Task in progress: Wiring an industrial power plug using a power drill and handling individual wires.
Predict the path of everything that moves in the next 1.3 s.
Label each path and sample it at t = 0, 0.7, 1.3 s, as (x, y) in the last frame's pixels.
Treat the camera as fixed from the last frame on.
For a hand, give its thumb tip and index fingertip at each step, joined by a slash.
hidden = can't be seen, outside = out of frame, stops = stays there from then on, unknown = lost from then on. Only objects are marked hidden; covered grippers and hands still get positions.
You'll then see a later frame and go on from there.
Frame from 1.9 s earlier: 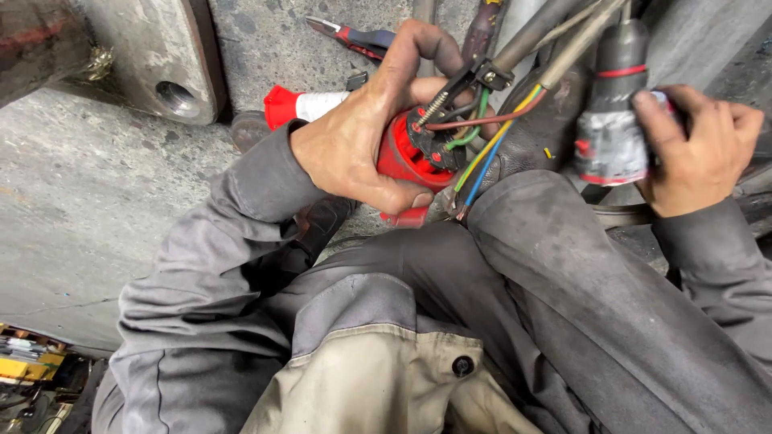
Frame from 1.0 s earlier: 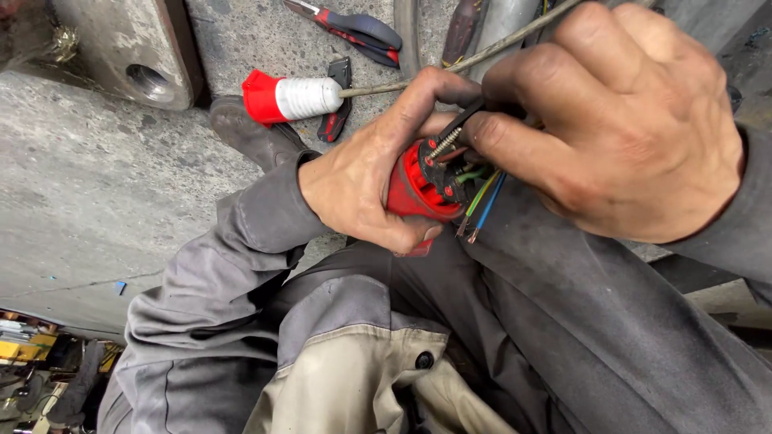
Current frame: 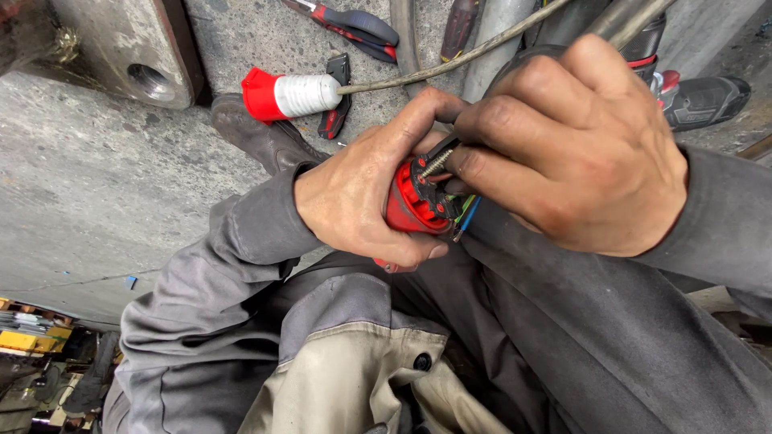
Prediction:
red industrial socket connector: (419, 200) (419, 207) (439, 238)
beige cable with three colored wires: (468, 211) (474, 204) (575, 114)
left hand: (434, 243)/(461, 122) (432, 254)/(459, 132) (465, 189)/(491, 175)
right hand: (477, 180)/(459, 148) (504, 176)/(471, 140) (631, 152)/(652, 124)

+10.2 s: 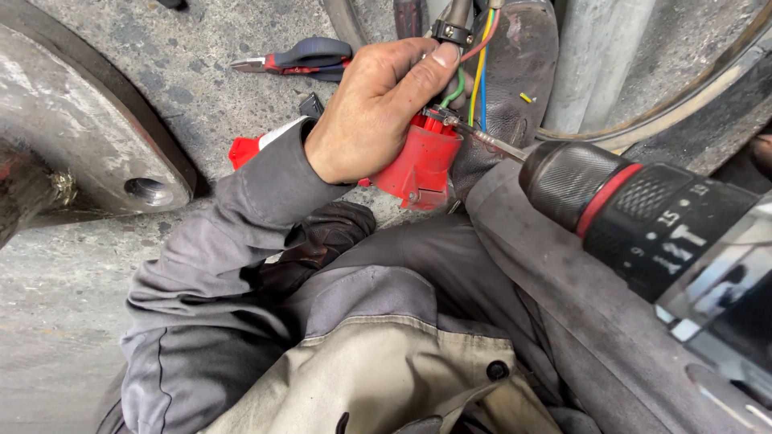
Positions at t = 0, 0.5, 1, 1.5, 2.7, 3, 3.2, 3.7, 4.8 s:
cordless power drill: hidden hidden (570, 69) outside stops
red industrial socket connector: (421, 159) (414, 157) (378, 126) (367, 111) (369, 113) (371, 116) (372, 109) (371, 109) (362, 106)
beige cable with three colored wires: (493, 10) (487, 4) outside outside outside outside outside outside outside
left hand: (447, 59)/(447, 86) (438, 57)/(448, 87) (380, 31)/(394, 59) (380, 79)/(396, 34) (352, 14)/(379, 56) (364, 23)/(384, 52) (390, 45)/(388, 48) (379, 33)/(388, 41) (365, 15)/(381, 39)

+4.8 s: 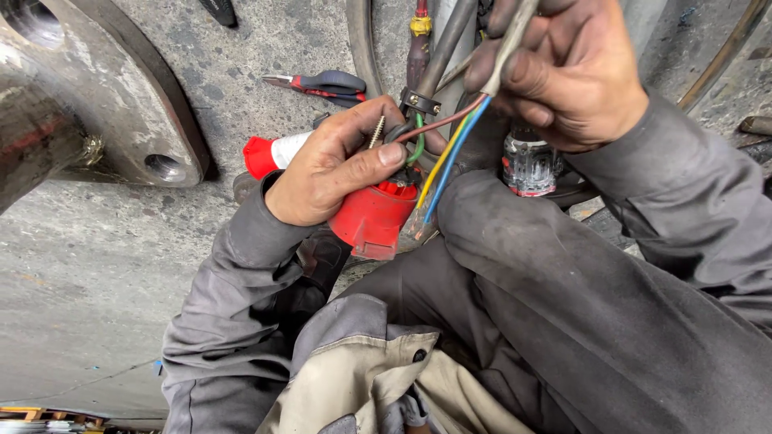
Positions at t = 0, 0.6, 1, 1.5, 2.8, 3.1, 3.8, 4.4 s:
red industrial socket connector: (374, 215) (400, 206) (395, 202) (397, 209) (389, 215) (374, 226) (357, 213) (303, 189)
beige cable with three colored wires: (490, 92) (490, 89) (470, 77) (464, 83) (434, 72) (447, 90) (433, 97) (387, 52)
left hand: (396, 149)/(404, 151) (436, 180)/(429, 154) (432, 166)/(420, 157) (431, 155)/(420, 161) (382, 134)/(394, 115) (378, 138)/(394, 102) (371, 140)/(396, 123) (320, 159)/(308, 118)
right hand: (519, 59)/(505, 25) (483, 54)/(511, 44) (462, 36)/(493, 74) (460, 114)/(466, 48) (440, 164)/(399, 156) (438, 171)/(401, 164) (438, 155)/(409, 140) (361, 134)/(348, 107)

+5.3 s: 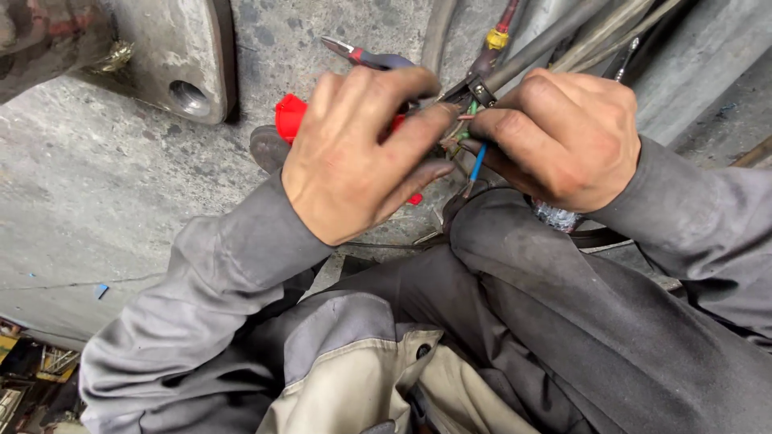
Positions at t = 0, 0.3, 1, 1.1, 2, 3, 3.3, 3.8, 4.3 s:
red industrial socket connector: (404, 130) (395, 143) (379, 164) (381, 171) (394, 102) (443, 202) stops
beige cable with three colored wires: (557, 68) (543, 58) (522, 59) (520, 65) (477, 83) (610, 50) (603, 58) (549, 106) (539, 108)
left hand: (436, 153)/(430, 105) (433, 148)/(429, 124) (402, 140)/(398, 136) (398, 137)/(395, 140) (430, 135)/(409, 93) (453, 155)/(443, 147) (453, 158)/(447, 149) (450, 156)/(445, 160) (453, 157)/(447, 161)
right hand: (480, 150)/(479, 116) (473, 133)/(461, 108) (444, 149)/(432, 120) (450, 158)/(436, 127) (470, 132)/(466, 114) (497, 150)/(479, 126) (481, 163)/(473, 134) (502, 175)/(480, 152) (480, 168)/(475, 153)

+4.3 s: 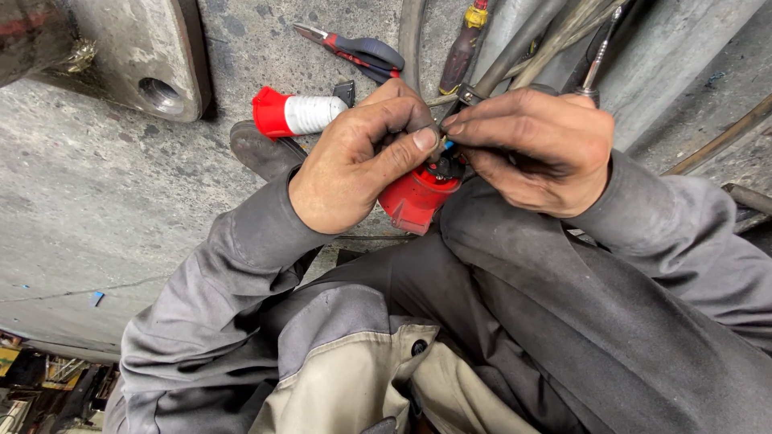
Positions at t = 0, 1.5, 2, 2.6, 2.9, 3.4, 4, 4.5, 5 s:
red industrial socket connector: (419, 194) (403, 178) (413, 172) (425, 155) (398, 130) hidden hidden hidden (400, 128)
beige cable with three colored wires: (519, 83) (536, 32) (542, 21) (547, 32) (550, 38) (544, 41) (538, 45) (534, 63) (532, 10)
left hand: (431, 141)/(426, 146) (424, 131)/(414, 122) (419, 120)/(406, 117) (428, 123)/(421, 109) (441, 141)/(435, 130) (438, 144)/(436, 120) (429, 145)/(439, 115) (426, 133)/(409, 129) (392, 106)/(396, 143)
right hand: (461, 152)/(454, 136) (444, 123)/(459, 101) (451, 114)/(451, 88) (471, 112)/(462, 83) (470, 115)/(467, 92) (470, 121)/(462, 98) (461, 133)/(463, 102) (441, 133)/(447, 107) (435, 112)/(423, 102)

